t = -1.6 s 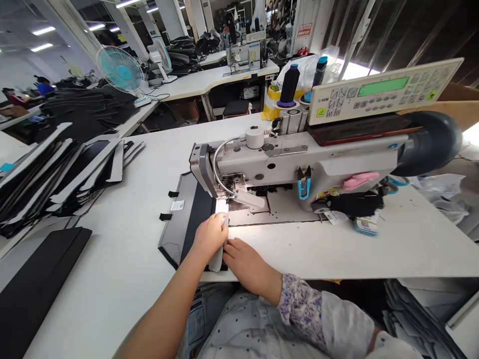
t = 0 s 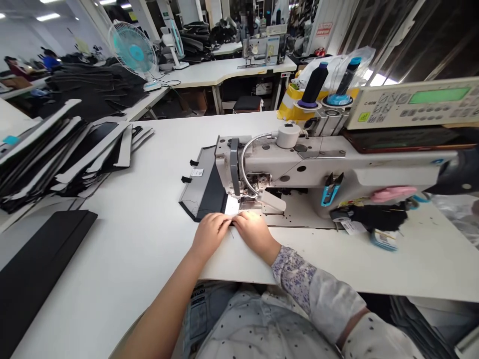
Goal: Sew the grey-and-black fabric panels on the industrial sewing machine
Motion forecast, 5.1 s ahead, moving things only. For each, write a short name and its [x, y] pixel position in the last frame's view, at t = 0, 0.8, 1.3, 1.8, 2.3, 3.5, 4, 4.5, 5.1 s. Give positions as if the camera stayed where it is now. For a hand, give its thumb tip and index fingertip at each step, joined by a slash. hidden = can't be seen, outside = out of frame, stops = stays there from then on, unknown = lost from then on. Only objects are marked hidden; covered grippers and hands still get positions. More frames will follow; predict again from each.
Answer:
grey-and-black fabric panel with white label: [208, 187] [207, 186] [207, 185] [208, 185] [208, 180] hidden [169, 239] [92, 252] [167, 256]
left hand: [227, 220]/[229, 217] [224, 221]/[228, 215] [226, 216]/[231, 216] [228, 227]/[236, 224] [228, 219]/[236, 216] unknown
right hand: [234, 222]/[234, 223] [235, 222]/[235, 222] [215, 286]/[209, 270] [242, 226]/[240, 225] [243, 218]/[238, 218] [261, 237]/[258, 233] [258, 250]/[250, 244] [171, 271]/[164, 260] [227, 233]/[231, 227]

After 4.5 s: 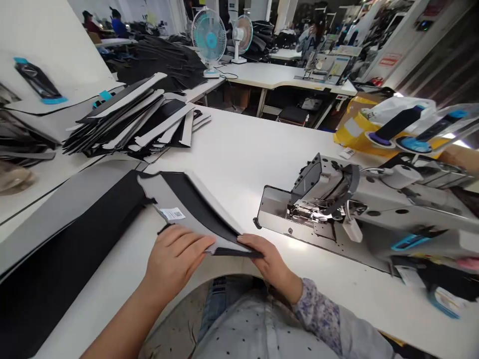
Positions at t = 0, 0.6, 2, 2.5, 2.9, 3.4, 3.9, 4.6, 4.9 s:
grey-and-black fabric panel with white label: [193, 215] [234, 238] [273, 261] [279, 265] [284, 266] [280, 265] [279, 265] [278, 260] [282, 266]
left hand: [205, 250]/[217, 243] [267, 202]/[262, 207] [298, 223]/[290, 223] [304, 227]/[296, 226] [305, 227]/[295, 229] [299, 225]/[288, 228] [297, 218]/[287, 225] [292, 213]/[282, 219] [301, 217]/[294, 221]
right hand: [247, 253]/[237, 242] [296, 237]/[293, 231] [324, 228]/[317, 233] [316, 229]/[313, 233] [332, 232]/[325, 238] [338, 227]/[331, 236] [321, 236]/[318, 238] [325, 231]/[322, 238] [322, 234]/[316, 237]

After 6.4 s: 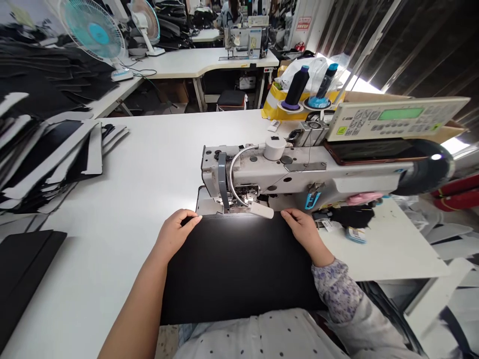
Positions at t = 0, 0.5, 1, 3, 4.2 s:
grey-and-black fabric panel with white label: [239, 265] [237, 265] [242, 269] [227, 263] [231, 272]
left hand: [200, 217]/[197, 220] [198, 216]/[197, 221] [218, 226]/[220, 224] [328, 210]/[308, 193] [204, 230]/[197, 219]
right hand: [282, 212]/[280, 215] [283, 212]/[282, 216] [300, 225]/[298, 218] unknown

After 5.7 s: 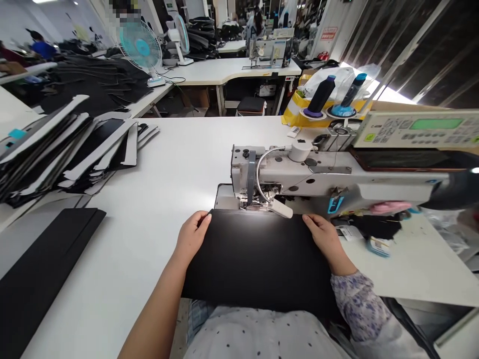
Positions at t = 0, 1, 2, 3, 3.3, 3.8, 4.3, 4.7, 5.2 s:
grey-and-black fabric panel with white label: [257, 259] [161, 237] [180, 232] stops
left hand: [209, 216]/[210, 220] [73, 281]/[86, 268] [232, 246]/[229, 242] [228, 240]/[232, 241] [216, 233]/[224, 237] [203, 231]/[210, 239] [216, 245]/[216, 243] [219, 241]/[222, 243] [222, 242]/[225, 243]
right hand: [303, 217]/[302, 219] [229, 241]/[215, 239] [238, 248]/[247, 256] [229, 290]/[235, 296] [244, 235]/[239, 233] [233, 235]/[232, 231] stops

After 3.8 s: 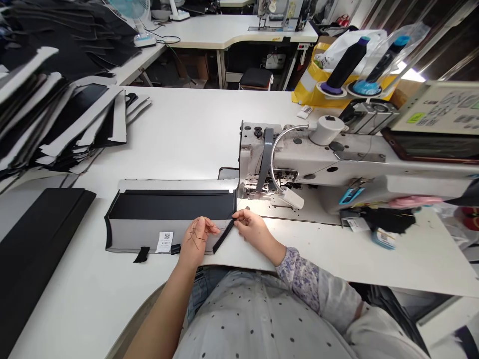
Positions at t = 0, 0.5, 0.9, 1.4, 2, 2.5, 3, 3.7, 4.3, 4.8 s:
left hand: [203, 219]/[210, 226] [217, 233]/[217, 230] [220, 229]/[223, 230] [223, 229]/[226, 230] [221, 225]/[222, 229] [227, 228]/[228, 231] [228, 233]/[227, 224] [230, 234]/[228, 228] [227, 231]/[222, 242] [218, 226]/[221, 228]
right hand: [234, 222]/[234, 218] [234, 223]/[234, 220] [235, 225]/[234, 221] [236, 225]/[235, 221] [239, 226]/[238, 222] [238, 228]/[237, 223] [237, 226]/[238, 222] [239, 226]/[239, 222] [242, 227]/[236, 225] [230, 226]/[227, 229]

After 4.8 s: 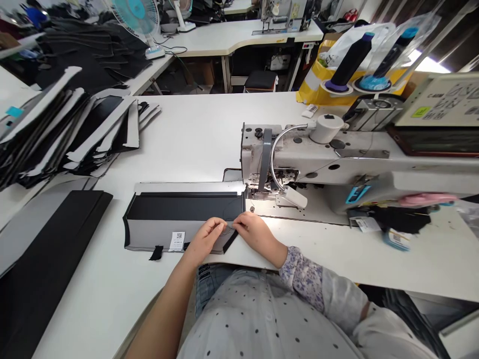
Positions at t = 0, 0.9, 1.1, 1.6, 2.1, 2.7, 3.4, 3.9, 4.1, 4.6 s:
grey-and-black fabric panel with white label: [186, 217] [184, 217] [185, 216] [184, 217] [186, 219] [184, 216] [183, 220] [180, 223] [177, 222] [175, 222]
left hand: [222, 225]/[226, 227] [222, 221]/[222, 224] [205, 219]/[207, 216] [225, 224]/[228, 225] [187, 217]/[182, 206] [226, 225]/[229, 235] [178, 210]/[176, 203] [229, 219]/[231, 227] [231, 212]/[236, 215] [234, 212]/[240, 214]
right hand: [234, 226]/[232, 228] [233, 229]/[234, 233] [233, 229]/[234, 231] [228, 212]/[226, 210] [236, 227]/[236, 233] [229, 231]/[231, 229] [235, 222]/[232, 224] [235, 222]/[232, 224] [239, 220]/[236, 216] [244, 225]/[243, 228]

